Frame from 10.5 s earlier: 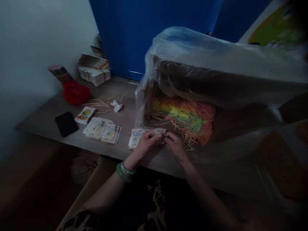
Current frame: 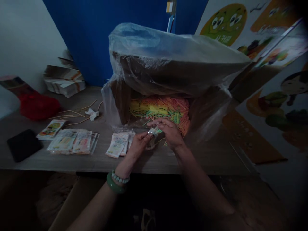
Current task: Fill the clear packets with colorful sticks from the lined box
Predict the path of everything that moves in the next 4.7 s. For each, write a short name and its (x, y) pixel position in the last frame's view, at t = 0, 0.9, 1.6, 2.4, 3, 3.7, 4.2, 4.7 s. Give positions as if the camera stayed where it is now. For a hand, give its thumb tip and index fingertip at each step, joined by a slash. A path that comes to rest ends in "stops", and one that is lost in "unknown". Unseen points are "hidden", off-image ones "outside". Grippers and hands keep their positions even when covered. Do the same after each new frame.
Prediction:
clear printed packet: (153, 138) (158, 137) (152, 126) (89, 142) (94, 142) stops
clear printed packet: hidden hidden hidden (121, 142) (127, 139) (138, 141) (150, 149) (135, 149)
bunch of green sticks: (157, 132) (158, 139) hidden hidden hidden hidden hidden hidden
left hand: (155, 134)/(154, 140) (162, 128)/(161, 126) (154, 129)/(154, 121) (87, 136)/(83, 128) (123, 143)/(122, 139) unknown
right hand: (156, 123)/(152, 124) (158, 115)/(152, 121) (157, 126)/(158, 127) (126, 143)/(128, 136) (131, 142)/(132, 136) (141, 140)/(142, 135) (182, 125)/(179, 125) (184, 119)/(180, 116)

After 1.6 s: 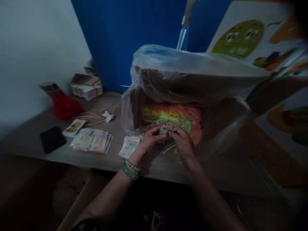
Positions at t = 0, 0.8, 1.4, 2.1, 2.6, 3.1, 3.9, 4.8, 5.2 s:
clear printed packet: (165, 132) (105, 141) (110, 141) stops
clear printed packet: hidden (131, 144) (138, 142) (151, 146) (163, 154) (148, 153) (167, 144) (157, 148) (159, 152)
bunch of orange sticks: hidden hidden hidden hidden hidden (193, 129) hidden (173, 138) (166, 136)
left hand: (167, 135)/(167, 127) (104, 135)/(101, 128) (134, 145)/(134, 141) unknown
right hand: (170, 132)/(170, 134) (138, 146)/(140, 139) (143, 145)/(143, 139) (153, 144)/(154, 140) (194, 133)/(191, 133) (197, 127)/(192, 124) (162, 143)/(158, 140) (175, 129)/(174, 129) (170, 127)/(169, 130)

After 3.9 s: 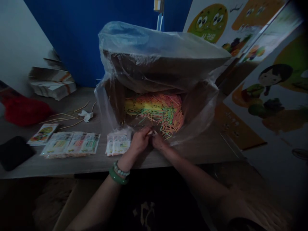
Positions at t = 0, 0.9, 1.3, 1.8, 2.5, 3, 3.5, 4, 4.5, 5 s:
clear printed packet: (151, 134) (141, 140) (143, 144) (141, 143) (133, 140) (94, 142) (89, 144) stops
bunch of orange sticks: hidden (155, 127) (148, 126) (143, 134) hidden hidden hidden hidden hidden hidden
left hand: (150, 134)/(153, 131) (145, 136)/(145, 136) (147, 140)/(144, 143) (146, 139)/(144, 141) (132, 137)/(134, 138) (91, 135)/(91, 135) (122, 135)/(123, 137) (119, 126)/(119, 126) (112, 128)/(115, 125) (110, 140)/(112, 137)
right hand: (148, 135)/(144, 133) (156, 118)/(156, 118) (151, 117)/(150, 120) (144, 126)/(145, 128) (137, 143)/(140, 145) (120, 144)/(125, 141) (124, 144)/(126, 138) (140, 139)/(134, 137) (125, 141)/(128, 139) (129, 136)/(127, 136)

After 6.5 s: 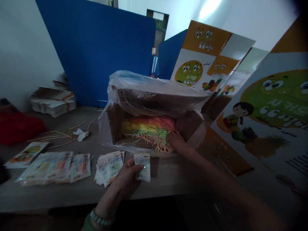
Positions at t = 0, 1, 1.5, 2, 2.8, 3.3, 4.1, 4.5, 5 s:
clear printed packet: (142, 167) hidden hidden (132, 175) (139, 181) (140, 182) (132, 181) (134, 185) (134, 187)
bunch of yellow-orange sticks: hidden hidden hidden hidden (151, 161) (148, 163) (143, 167) (142, 161) (141, 163)
left hand: (147, 167)/(146, 163) (143, 174)/(150, 170) unknown

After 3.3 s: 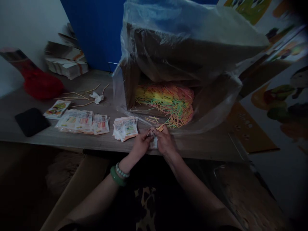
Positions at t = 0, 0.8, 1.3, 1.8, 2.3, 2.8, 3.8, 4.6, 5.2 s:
clear printed packet: (153, 141) (146, 140) (148, 142) (148, 143) (147, 141) (138, 134) (94, 121) (97, 124) (97, 124)
clear printed packet: hidden hidden hidden hidden hidden hidden (129, 123) (146, 129) (143, 130)
bunch of yellow-orange sticks: (160, 128) (155, 131) (157, 123) (156, 125) (153, 129) hidden hidden hidden hidden
left hand: (155, 137)/(155, 137) (148, 136)/(147, 137) (151, 137)/(142, 142) (153, 139)/(145, 143) (151, 137)/(148, 143) (139, 129)/(142, 135) (100, 117)/(101, 114) (149, 128)/(148, 125) (146, 127)/(145, 127)
right hand: (155, 130)/(158, 127) (153, 133)/(152, 133) (158, 117)/(158, 119) (157, 121)/(157, 122) (149, 129)/(150, 131) (146, 136)/(146, 138) (138, 123)/(135, 123) (184, 111)/(178, 109) (173, 106)/(170, 105)

